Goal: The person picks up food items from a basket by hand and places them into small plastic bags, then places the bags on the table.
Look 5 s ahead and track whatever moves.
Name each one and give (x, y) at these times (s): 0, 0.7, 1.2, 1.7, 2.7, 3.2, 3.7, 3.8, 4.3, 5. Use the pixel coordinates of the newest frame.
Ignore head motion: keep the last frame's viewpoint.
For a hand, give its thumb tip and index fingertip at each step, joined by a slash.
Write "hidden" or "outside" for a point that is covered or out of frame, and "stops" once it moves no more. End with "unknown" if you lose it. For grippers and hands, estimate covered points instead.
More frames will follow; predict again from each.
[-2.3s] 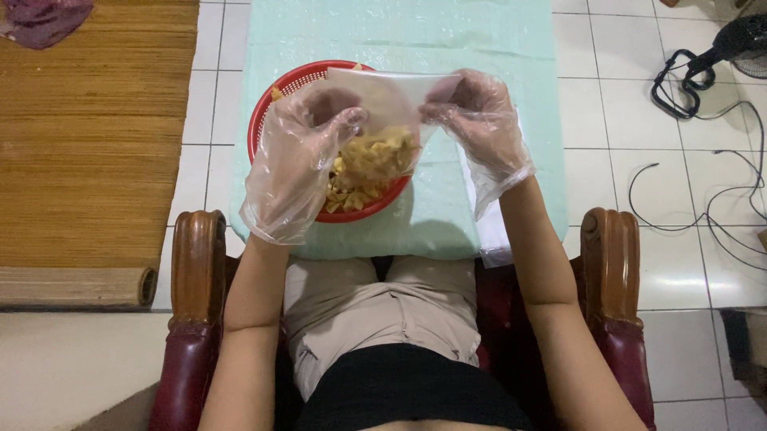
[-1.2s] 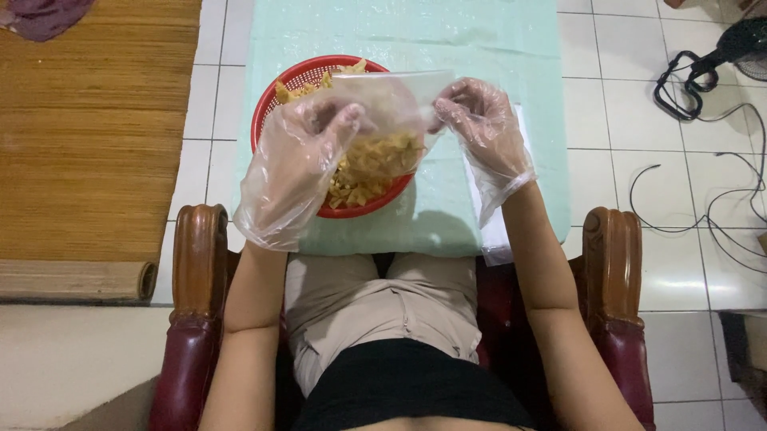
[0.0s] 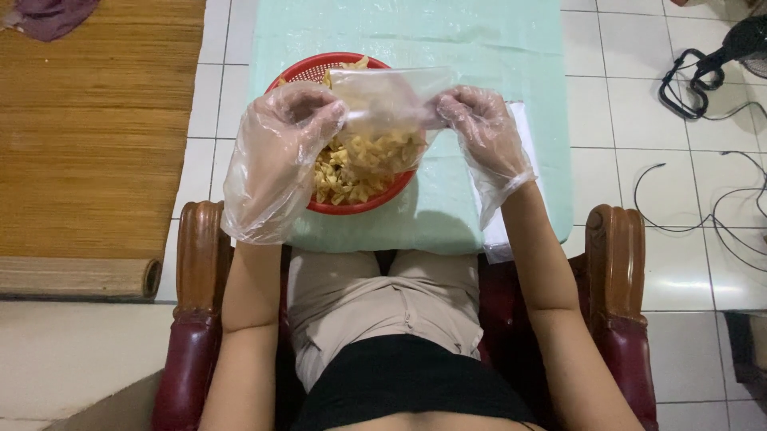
clear plastic bag filled with fried snacks: (386, 123) (386, 124) (390, 127) (399, 131) (390, 131) (388, 141) (391, 152) (392, 153) (386, 160) (383, 168)
left hand: (343, 106)/(341, 105) (350, 106)/(349, 112) (347, 103)/(345, 104) (349, 137)/(393, 101) (354, 118)/(336, 90) (353, 135)/(336, 113) (384, 196)/(380, 118) (383, 190)/(382, 132) (383, 180)/(385, 133) (383, 181)/(374, 132)
right hand: (440, 99)/(426, 109) (440, 107)/(436, 103) (436, 109)/(438, 111) (436, 105)/(439, 110) (440, 114)/(448, 94) (436, 126)/(445, 100) (435, 124)/(437, 110) (434, 125)/(433, 110) (406, 199)/(401, 108) (387, 195)/(388, 139)

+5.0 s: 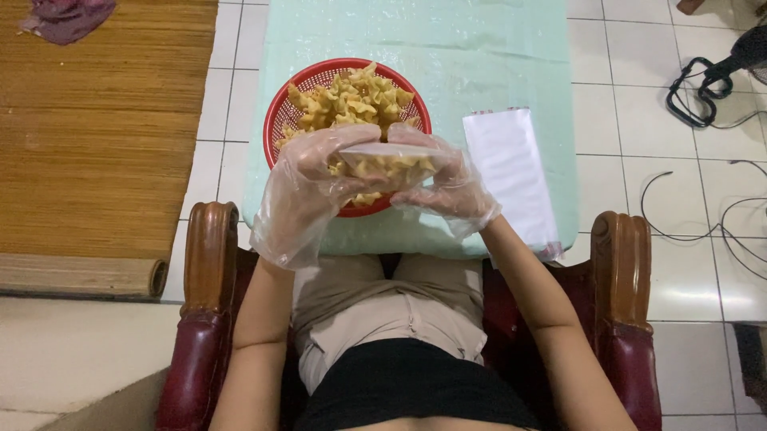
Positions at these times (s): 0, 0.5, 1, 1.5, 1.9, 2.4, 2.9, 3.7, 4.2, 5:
clear plastic bag filled with fried snacks: (388, 169) (398, 153) (402, 152) (416, 146) (504, 82) (428, 77) (419, 78) stops
stack of flat plastic bags: (512, 182) (512, 182) (512, 182) (512, 182) (512, 182) (512, 182) (512, 182) (512, 182) (553, 143) (529, 141)
left hand: (387, 182)/(380, 134) (400, 157)/(389, 131) (419, 150)/(404, 139) (404, 142)/(402, 141) (343, 145)/(350, 119) (328, 171)/(340, 152) (371, 174)/(386, 167) (475, 224)/(482, 196) (497, 259)/(514, 213) (504, 222)/(502, 202)
right hand: (392, 197)/(393, 142) (378, 194)/(389, 136) (392, 171)/(399, 139) (409, 160)/(414, 143) (501, 86)/(507, 80) (433, 80)/(426, 79) (433, 76)/(447, 82) (527, 207)/(534, 202) (557, 236)/(562, 247) (522, 228)/(530, 231)

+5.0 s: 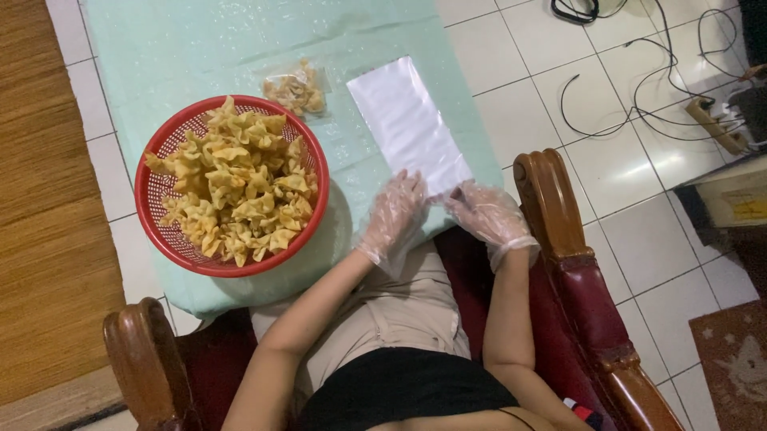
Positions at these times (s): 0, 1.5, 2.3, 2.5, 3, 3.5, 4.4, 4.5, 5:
left hand: (431, 202)/(423, 182) (415, 183)/(408, 159) stops
right hand: (449, 203)/(460, 200) (426, 213)/(441, 202) (427, 204)/(438, 184) (434, 206)/(441, 194) (445, 213)/(458, 199) (441, 209)/(449, 202) (453, 218)/(469, 229) (454, 208)/(474, 214) (453, 193)/(465, 189)

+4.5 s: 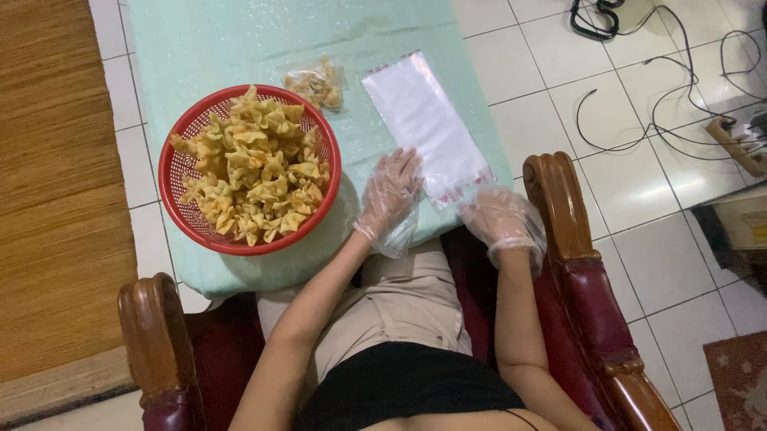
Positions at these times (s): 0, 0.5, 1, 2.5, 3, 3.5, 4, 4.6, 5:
empty clear plastic bag: hidden hidden (431, 136) (524, 194) (418, 185) (405, 179) (378, 193) (360, 213) (356, 212)
left hand: (422, 183)/(420, 160) (423, 182)/(420, 159) (422, 180)/(420, 159) (418, 176)/(418, 156) (449, 208)/(437, 168) (396, 248)/(393, 243) (377, 231)/(369, 230) (383, 232)/(372, 240) (366, 237)/(350, 206)
right hand: (462, 206)/(481, 215) (462, 192)/(474, 190) (463, 198)/(463, 197) (554, 184)/(576, 174) (436, 177)/(453, 134) (455, 128)/(475, 89) (462, 144)/(473, 106) (373, 246)/(369, 220) (382, 220)/(376, 214)

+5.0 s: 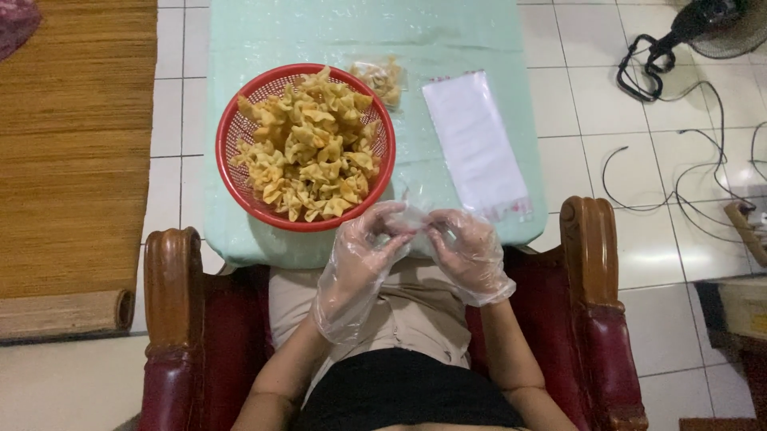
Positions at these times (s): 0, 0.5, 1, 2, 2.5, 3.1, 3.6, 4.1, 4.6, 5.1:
empty clear plastic bag: (410, 213) (400, 216) (402, 213) (401, 211) (407, 204) (410, 208) (409, 209) (417, 217) (421, 225) (420, 215)
left hand: (420, 239)/(411, 206) (404, 225)/(392, 201) (401, 214)/(398, 200) (388, 196)/(386, 187) (429, 218)/(411, 189) (428, 221)/(411, 192) (419, 221)/(414, 197) (429, 227)/(418, 208) (422, 217)/(412, 217) (433, 217)/(401, 198)
right hand: (429, 227)/(425, 220) (409, 244)/(412, 213) (400, 243)/(406, 225) (426, 213)/(420, 211) (429, 204)/(422, 198) (428, 206)/(424, 197) (407, 213)/(421, 200) (428, 208)/(421, 211) (447, 203)/(442, 202) (435, 203)/(429, 205)

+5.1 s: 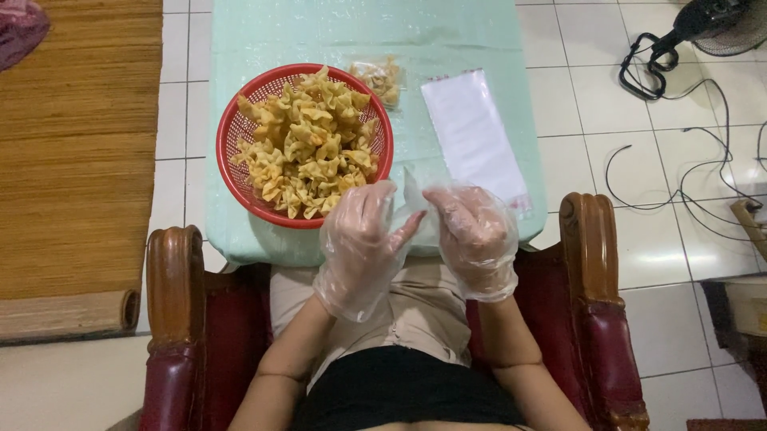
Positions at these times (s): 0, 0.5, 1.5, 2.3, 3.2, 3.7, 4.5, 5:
empty clear plastic bag: (415, 206) (414, 210) (434, 191) (420, 196) (421, 221) (413, 200) (409, 203) (412, 217)
left hand: (428, 208)/(396, 189) (409, 198)/(397, 201) (409, 193)/(407, 190) (392, 194)/(385, 188) (409, 202)/(416, 208) (384, 189)/(395, 191) (365, 214)/(389, 174) (329, 216)/(388, 212)
right hand: (430, 193)/(423, 195) (431, 201)/(422, 195) (454, 218)/(435, 206) (448, 214)/(446, 212) (438, 208)/(435, 204) (431, 200)/(424, 203) (431, 183)/(433, 192) (436, 193)/(429, 182)

